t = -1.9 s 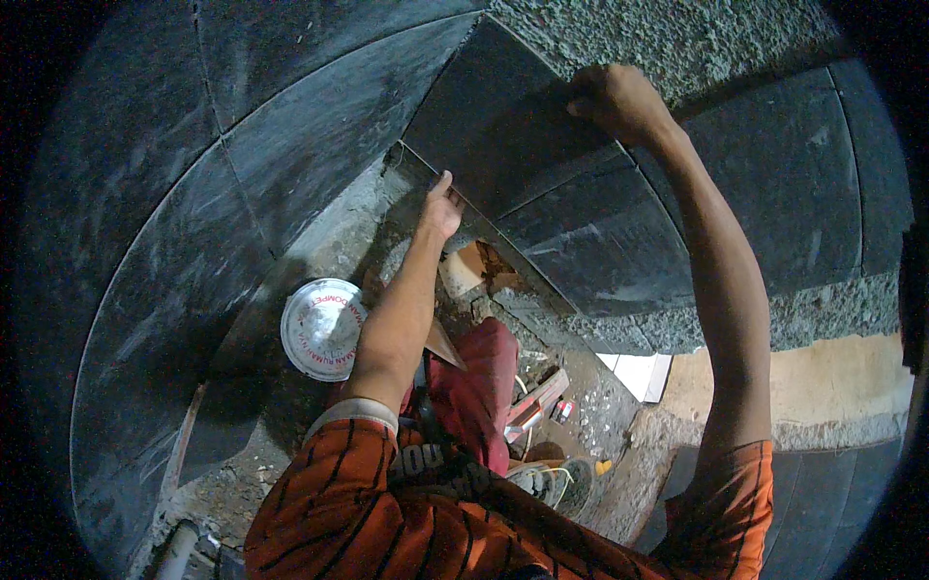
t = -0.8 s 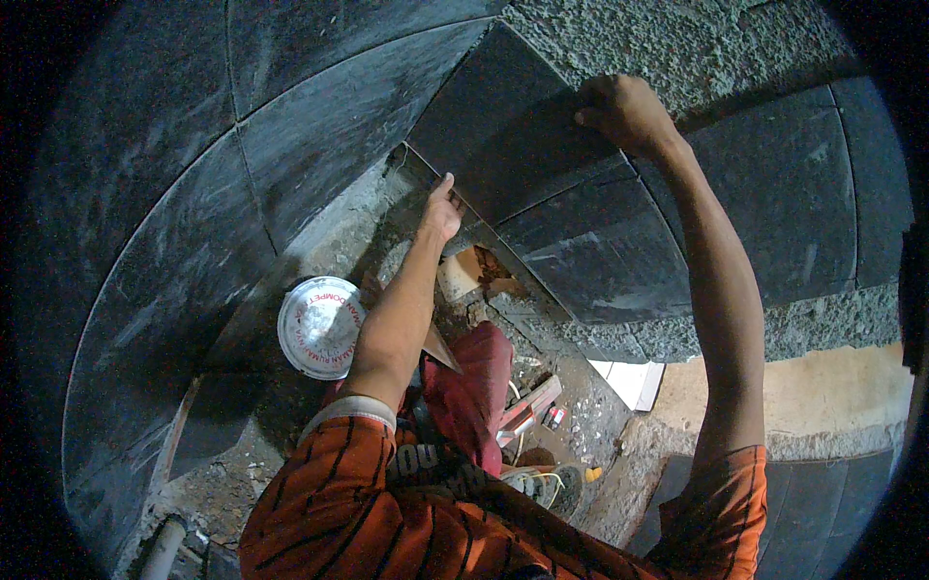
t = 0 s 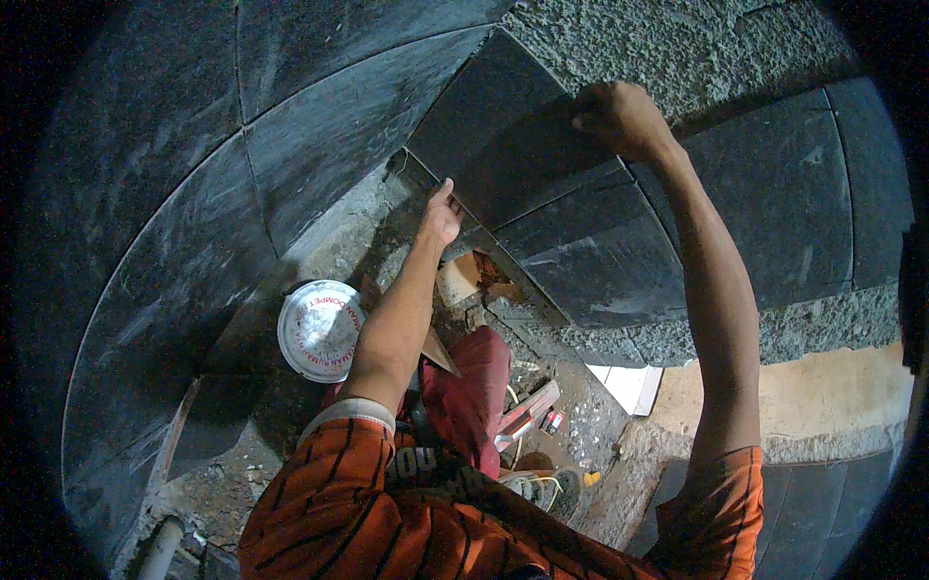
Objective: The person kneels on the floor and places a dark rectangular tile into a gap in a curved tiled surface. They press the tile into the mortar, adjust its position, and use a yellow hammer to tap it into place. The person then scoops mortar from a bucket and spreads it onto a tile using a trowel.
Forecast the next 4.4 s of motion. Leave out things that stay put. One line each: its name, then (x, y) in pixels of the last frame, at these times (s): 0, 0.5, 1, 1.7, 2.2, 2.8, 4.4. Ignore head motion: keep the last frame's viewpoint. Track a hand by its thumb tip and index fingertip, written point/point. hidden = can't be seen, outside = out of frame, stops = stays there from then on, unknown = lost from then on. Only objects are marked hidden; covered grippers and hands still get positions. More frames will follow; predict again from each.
dark rectangular tile: (507, 135) (506, 134) (509, 134) (688, 43) (722, 26) (679, 26) (651, 29)
left hand: (447, 178)/(455, 181) (450, 180)/(453, 180) (442, 188)/(430, 190) (575, 110)/(570, 107) (614, 82)/(602, 70) (576, 86)/(571, 81) (560, 101)/(554, 97)

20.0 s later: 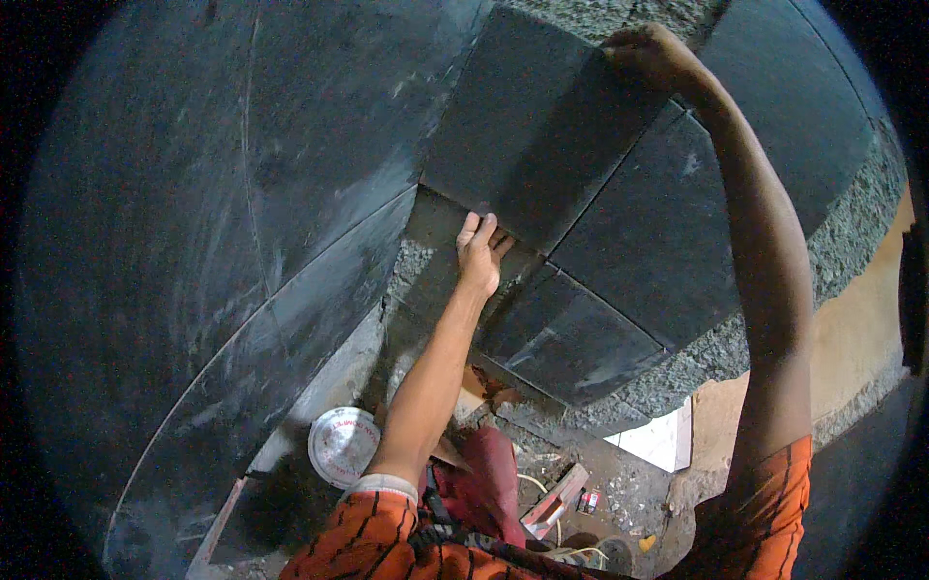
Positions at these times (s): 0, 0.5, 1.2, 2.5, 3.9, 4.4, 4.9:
left hand: (494, 216)/(490, 210) (492, 216)/(489, 217) (482, 218)/(479, 211) (487, 216)/(484, 213) (486, 219)/(485, 209) (491, 218)/(487, 215) (475, 224)/(474, 221)

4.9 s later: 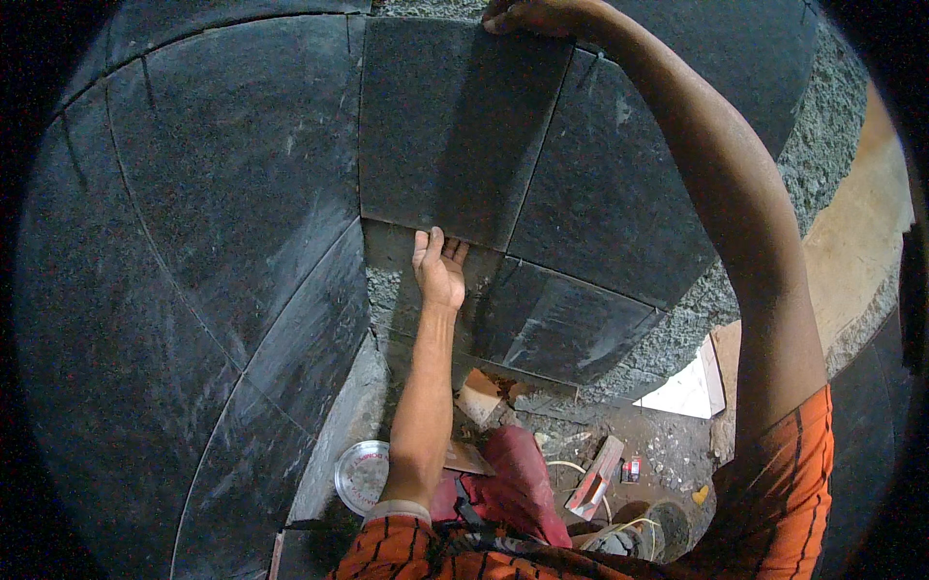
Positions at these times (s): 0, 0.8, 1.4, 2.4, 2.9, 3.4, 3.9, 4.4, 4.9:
left hand: (437, 230)/(437, 226) (446, 228)/(446, 222) (445, 224)/(441, 216) (446, 223)/(442, 217) (454, 224)/(443, 217) stops

